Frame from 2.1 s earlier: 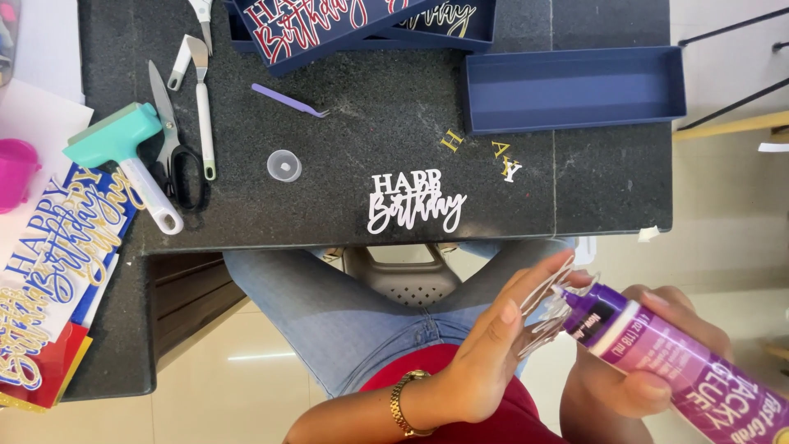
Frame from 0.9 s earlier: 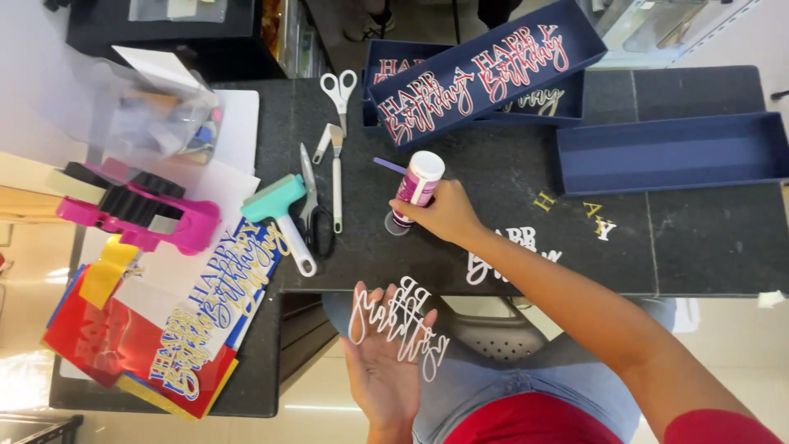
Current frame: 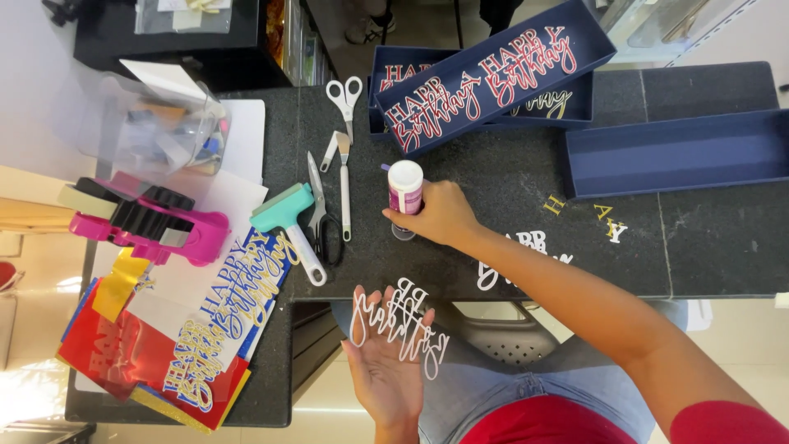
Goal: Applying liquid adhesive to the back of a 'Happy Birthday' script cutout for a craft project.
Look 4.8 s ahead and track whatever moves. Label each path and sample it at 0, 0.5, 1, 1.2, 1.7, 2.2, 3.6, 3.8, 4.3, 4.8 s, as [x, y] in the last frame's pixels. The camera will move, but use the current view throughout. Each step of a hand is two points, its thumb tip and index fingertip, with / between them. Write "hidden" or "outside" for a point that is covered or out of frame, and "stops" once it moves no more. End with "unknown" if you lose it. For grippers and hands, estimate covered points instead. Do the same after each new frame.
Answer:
purple tacky glue bottle: [404, 195] [402, 217] stops
gold Birthday script cutout with white back: [399, 324] [392, 320] [379, 280] [452, 284] [657, 299] [686, 303] [711, 329] [729, 339] outside outside
left hand: [343, 340]/[358, 293] [395, 318]/[373, 287] [361, 271]/[376, 265] [455, 306]/[429, 260] [699, 344]/[672, 281] [728, 358]/[732, 313] [631, 334]/[636, 286] [600, 305]/[607, 304] [603, 322]/[584, 345] [694, 406]/[682, 296]
right hand: [387, 214]/[421, 214] [393, 235]/[409, 212] [434, 244]/[439, 194] [528, 251]/[533, 222] [726, 335]/[752, 306] [774, 324]/[771, 322] outside/[779, 360] outside outside outside

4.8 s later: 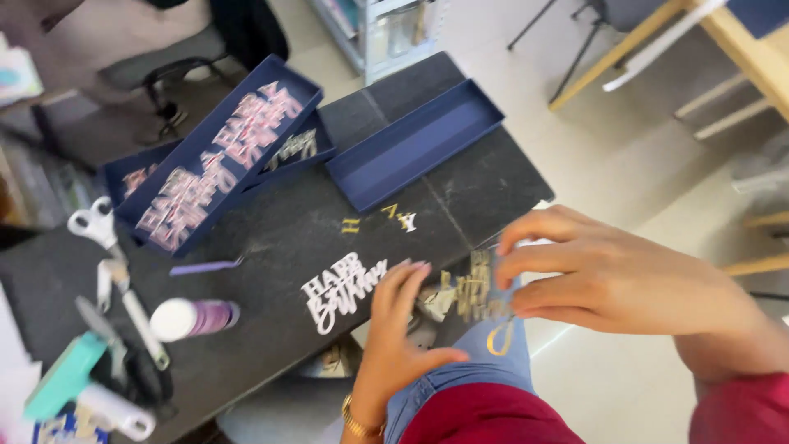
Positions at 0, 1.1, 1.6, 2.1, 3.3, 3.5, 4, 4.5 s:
gold Birthday script cutout with white back: [478, 300] [433, 289] [422, 293] [417, 293] [345, 291] stops
left hand: [467, 354]/[431, 268] [429, 317]/[402, 286] [422, 320]/[395, 292] [422, 319]/[387, 284] [316, 337]/[303, 320] [321, 335]/[306, 317] [331, 331]/[317, 315] [334, 326]/[320, 312]
right hand: [519, 313]/[519, 308] [454, 311]/[432, 260] [438, 309]/[415, 269] [432, 308]/[410, 269] [368, 295]/[350, 272] stops

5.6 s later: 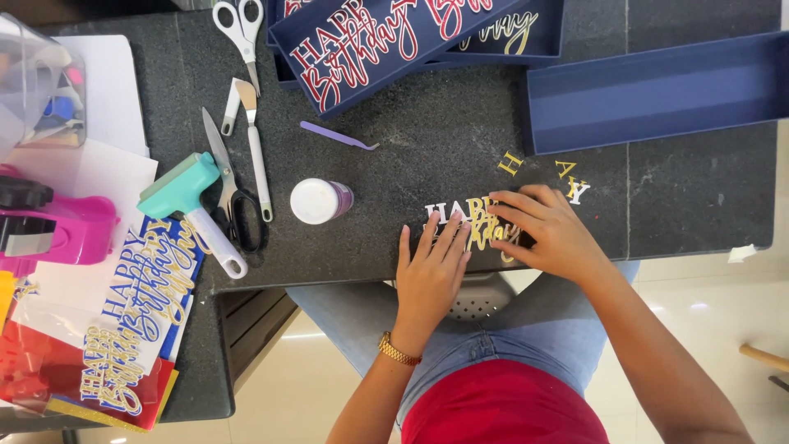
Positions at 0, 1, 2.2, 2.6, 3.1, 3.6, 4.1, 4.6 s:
gold Birthday script cutout with white back: [475, 229] [479, 237] [482, 272] [474, 261] [485, 251] stops
white Happy Birthday cutout: [467, 222] [467, 222] [462, 256] [456, 245] [470, 236] [478, 237] stops
left hand: [468, 252]/[469, 224] [499, 270]/[497, 236] [505, 307]/[515, 280] [488, 286]/[483, 274] [507, 280]/[506, 275] [518, 276]/[519, 275] [521, 267]/[516, 276] [521, 265]/[521, 275]
right hand: [494, 244]/[490, 213] [520, 272]/[528, 244] [520, 280]/[514, 292] [518, 277]/[517, 284] [523, 273]/[520, 275] [522, 270]/[521, 277] [520, 270]/[520, 275] [532, 268]/[532, 276]

